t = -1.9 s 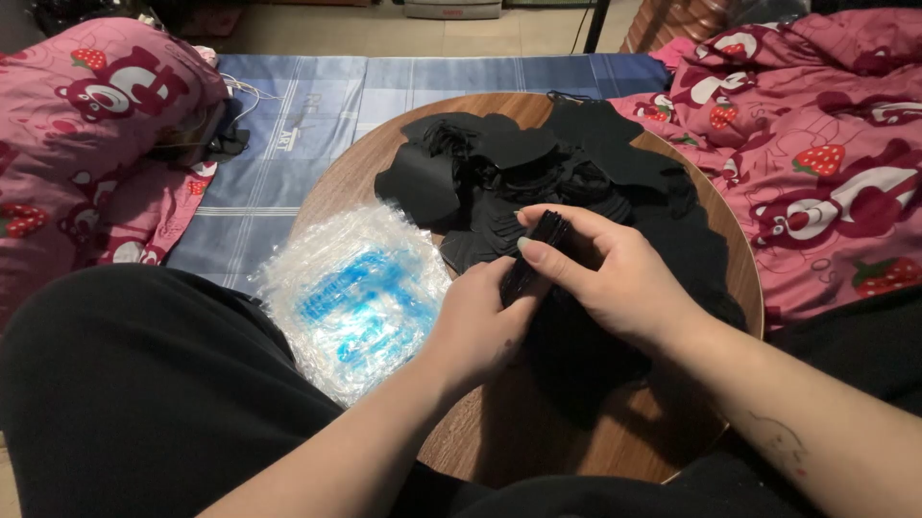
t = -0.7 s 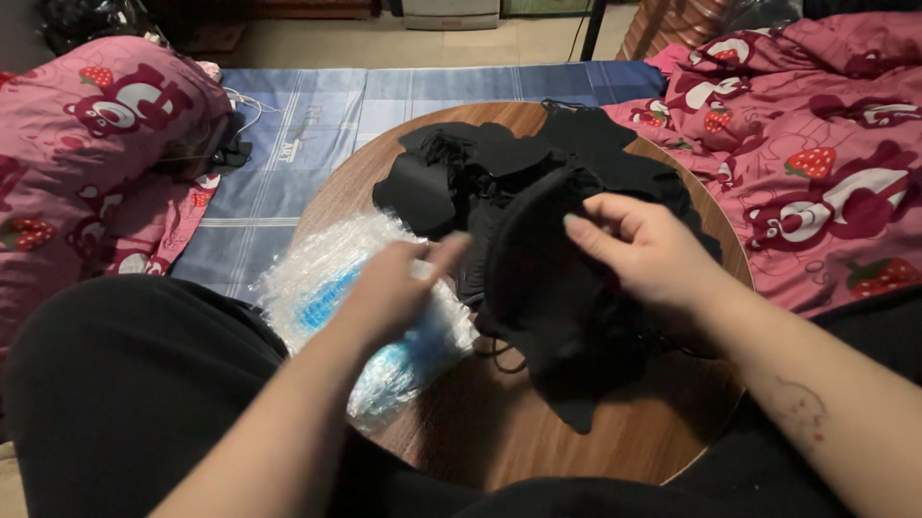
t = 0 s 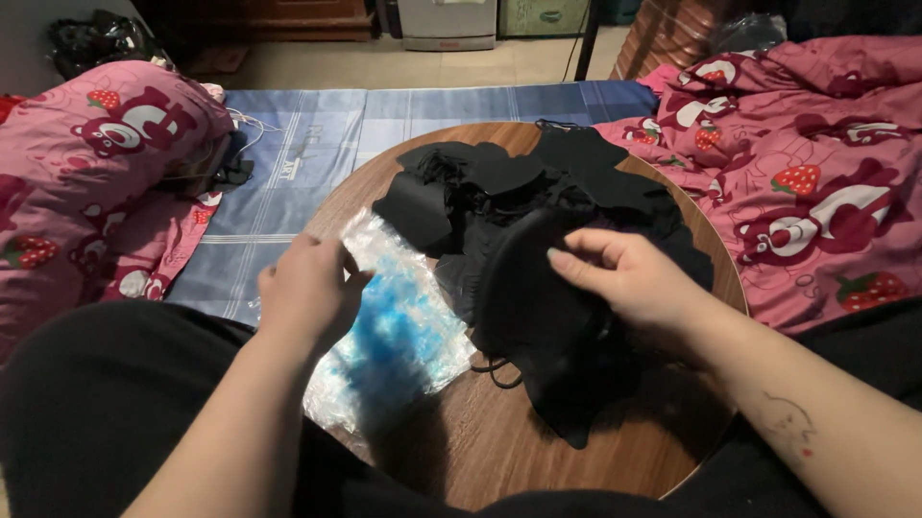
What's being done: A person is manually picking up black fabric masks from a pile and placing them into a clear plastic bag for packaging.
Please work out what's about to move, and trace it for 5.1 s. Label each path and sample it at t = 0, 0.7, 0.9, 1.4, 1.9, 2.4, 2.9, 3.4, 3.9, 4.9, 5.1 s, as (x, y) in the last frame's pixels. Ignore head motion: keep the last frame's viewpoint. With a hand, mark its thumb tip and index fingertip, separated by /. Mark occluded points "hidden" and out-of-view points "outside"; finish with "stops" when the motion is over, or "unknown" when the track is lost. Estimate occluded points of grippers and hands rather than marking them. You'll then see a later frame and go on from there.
stack of black masks: (536, 288) (510, 315) (518, 307) (557, 294) (525, 287) (529, 313) (564, 316) (553, 303) (553, 285) (532, 293) (538, 301)
clear plastic bag: (386, 317) (418, 224) (420, 227) (456, 236) (390, 212) (493, 243) (472, 209) (484, 221) (511, 245) (540, 286) (546, 293)
left hand: (366, 275)/(352, 274) (409, 226)/(388, 232) (371, 199)/(343, 179) (374, 201)/(412, 218) (388, 199)/(411, 177) (482, 260)/(508, 265) (514, 275)/(524, 227) (549, 309)/(558, 261) (583, 332)/(596, 285) (478, 244)/(482, 267) (504, 265)/(501, 298)
right hand: (548, 260)/(540, 262) (521, 276)/(518, 292) (528, 269)/(526, 282) (568, 255)/(560, 256) (548, 272)/(531, 259) (533, 295)/(515, 284) (553, 246)/(542, 265) (551, 244)/(536, 245) (548, 264)/(546, 257) (515, 282)/(521, 270) (500, 290)/(507, 282)

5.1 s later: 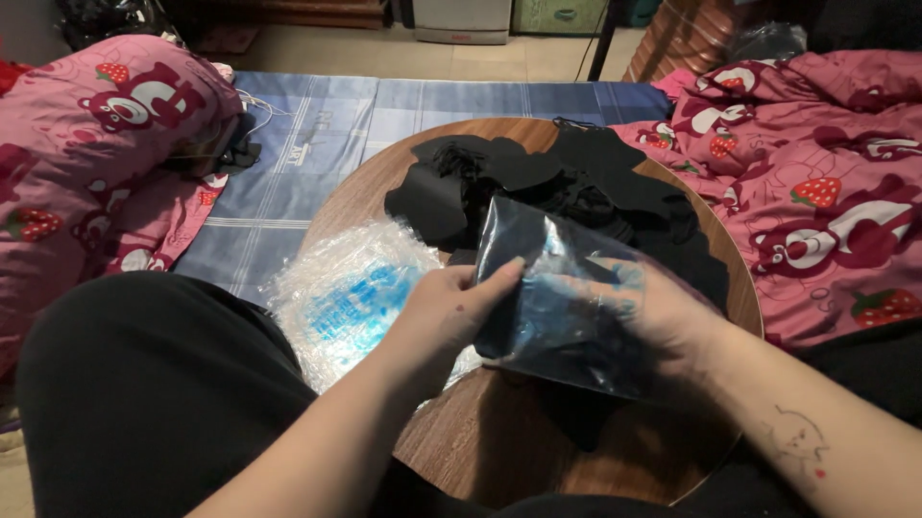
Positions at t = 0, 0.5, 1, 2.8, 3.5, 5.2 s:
stack of black masks: (562, 302) (552, 287) (537, 244) hidden hidden hidden
clear plastic bag: (576, 295) (574, 280) (544, 230) hidden hidden hidden
left hand: (529, 264)/(521, 297) (524, 244)/(521, 273) (540, 269)/(524, 267) (459, 249)/(482, 261) (487, 269)/(510, 291) (510, 302)/(515, 307)
right hand: (524, 289)/(530, 281) (545, 244)/(545, 292) (594, 223)/(579, 215) unknown

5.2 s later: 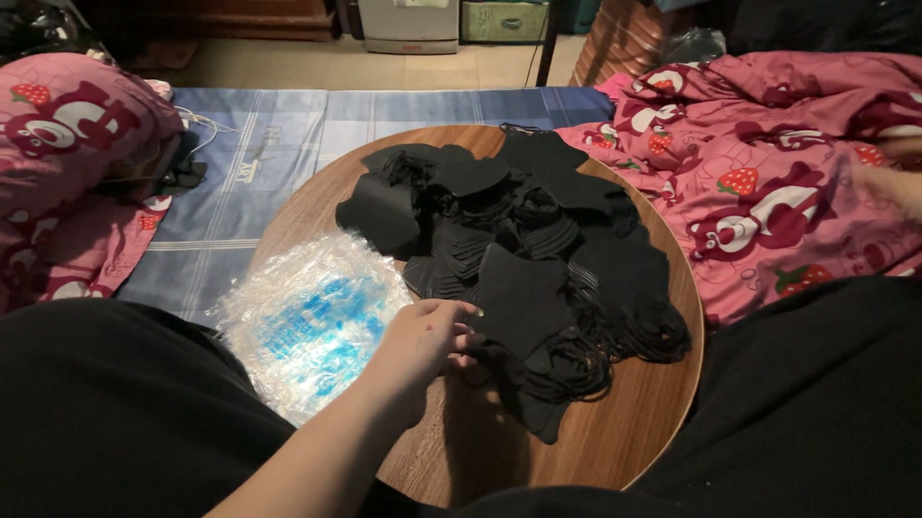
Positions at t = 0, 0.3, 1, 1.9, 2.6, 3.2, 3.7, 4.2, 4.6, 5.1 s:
small stack of black masks: hidden (605, 264) (600, 197) (386, 252) (456, 268) (503, 292) (506, 295) (399, 254) stops
black fabric mask: (521, 299) (521, 299) (521, 299) (514, 302) (514, 273) (512, 290) hidden hidden hidden hidden
left hand: (468, 310)/(474, 315) (469, 309)/(480, 315) (446, 264)/(474, 287) (364, 236)/(393, 250) (457, 250)/(495, 248) (486, 263)/(514, 278) (490, 269)/(507, 291) (371, 231)/(397, 247) (371, 233)/(387, 248) (370, 234)/(389, 250)
right hand: (787, 172)/(821, 178) (587, 276)/(619, 239) (611, 188)/(614, 174) (528, 301)/(524, 252) (529, 237)/(525, 222) (511, 249)/(504, 238) (511, 255)/(505, 236) (515, 321)/(514, 278) (508, 351)/(502, 291) (522, 305)/(518, 299)

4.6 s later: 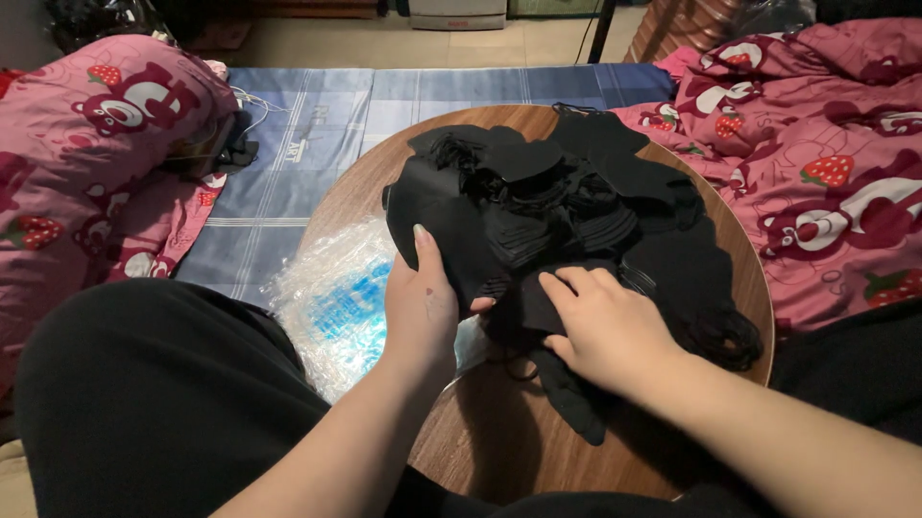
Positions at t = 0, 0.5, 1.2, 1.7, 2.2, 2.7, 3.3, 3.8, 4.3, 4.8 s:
small stack of black masks: (447, 242) (445, 245) (505, 252) (554, 289) (558, 291) (553, 298) (462, 241) (465, 242) (467, 242) (473, 243)
black fabric mask: (547, 305) (570, 313) (569, 256) (564, 285) hidden hidden hidden hidden hidden hidden
black fabric mask: hidden hidden hidden hidden hidden hidden (568, 317) (557, 300) (570, 314) (579, 237)
left hand: (418, 217)/(432, 232) (417, 218)/(434, 234) (511, 240)/(545, 263) (538, 253)/(562, 296) (543, 262)/(562, 309) (558, 287)/(561, 323) (435, 207)/(468, 248) (449, 216)/(480, 254) (449, 214)/(480, 251) (456, 221)/(492, 257)
right hand: (551, 343)/(547, 281) (570, 296)/(565, 290) (594, 221)/(599, 197) (566, 246)/(562, 217) (570, 244)/(557, 216) (539, 286)/(519, 247) (581, 282)/(571, 260) (554, 349)/(566, 291) (584, 303)/(580, 291) (614, 204)/(617, 178)

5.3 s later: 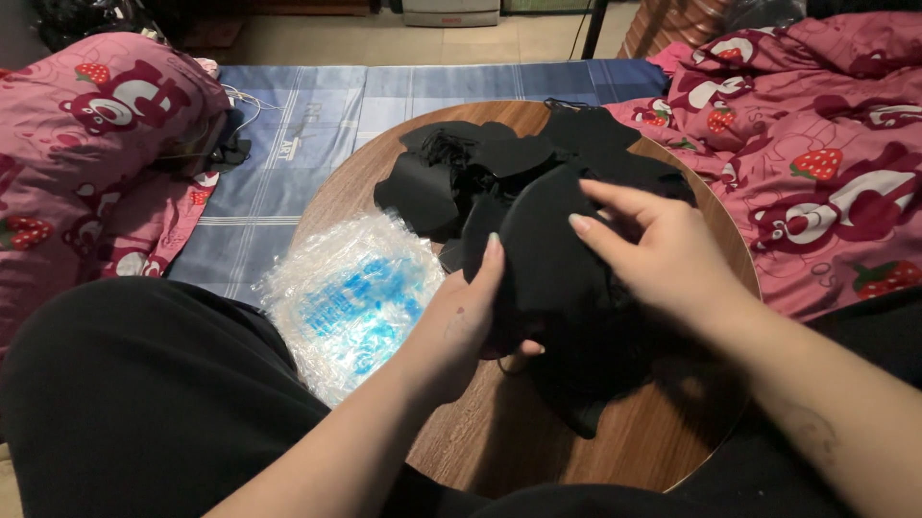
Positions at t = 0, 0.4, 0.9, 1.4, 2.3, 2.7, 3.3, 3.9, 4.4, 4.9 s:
small stack of black masks: (490, 252) (540, 277) (540, 286) (537, 290) (465, 242) (455, 234) (450, 236) (480, 249) (540, 282) (542, 284)
black fabric mask: (555, 252) (550, 275) hidden hidden hidden hidden hidden hidden hidden hidden
black fabric mask: hidden hidden hidden hidden (552, 316) (552, 316) (554, 312) (559, 243) (545, 286) hidden
left hand: (498, 231)/(544, 278) (523, 244)/(549, 300) (536, 255)/(550, 296) (555, 300)/(544, 336) (458, 219)/(485, 270) (447, 230)/(466, 259) (440, 221)/(467, 251) (492, 227)/(542, 258) (539, 239)/(545, 281) (544, 257)/(547, 296)
right hand: (578, 227)/(582, 186) (553, 241)/(543, 206) (550, 241)/(534, 212) (528, 269)/(513, 241) (560, 295)/(570, 254) (547, 350)/(561, 278) (564, 305)/(562, 288) (587, 216)/(590, 188) (553, 242)/(543, 210) (552, 250)/(543, 219)

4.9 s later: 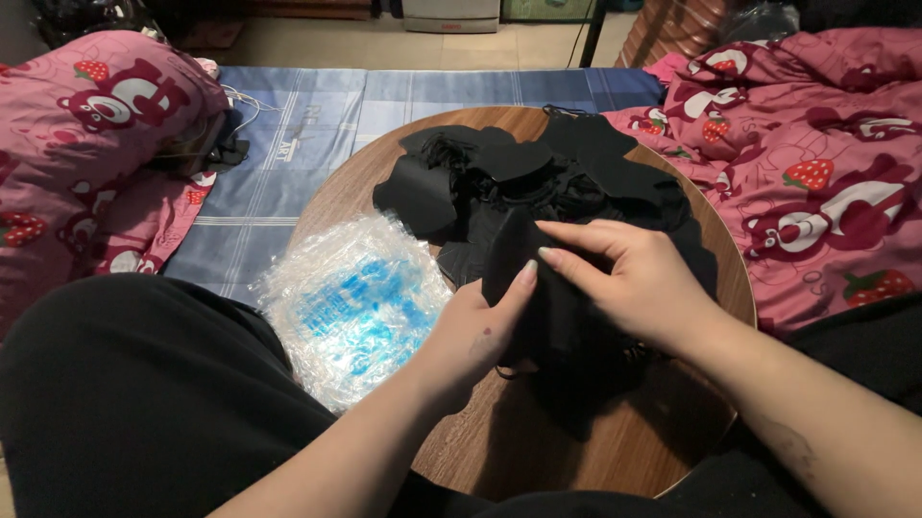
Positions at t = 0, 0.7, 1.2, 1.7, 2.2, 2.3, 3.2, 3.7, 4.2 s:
small stack of black masks: (540, 288) (525, 273) (524, 263) (494, 241) (451, 223) (454, 223) (463, 229) (479, 238) (541, 281)
black fabric mask: hidden hidden hidden hidden (541, 309) (537, 309) (575, 271) (569, 231) (555, 274)
left hand: (542, 261)/(545, 300) (520, 295)/(520, 294) (518, 286)/(517, 299) (491, 270)/(493, 258) (437, 263)/(425, 203) (441, 268)/(427, 205) (453, 271)/(446, 218) (492, 224)/(532, 244) (532, 245)/(551, 305)
right hand: (550, 255)/(541, 224) (521, 286)/(509, 217) (535, 272)/(551, 183) (563, 274)/(550, 243) (536, 350)/(538, 277) (529, 354)/(533, 277) (594, 230)/(586, 221) (594, 207)/(599, 181) (561, 240)/(549, 201)

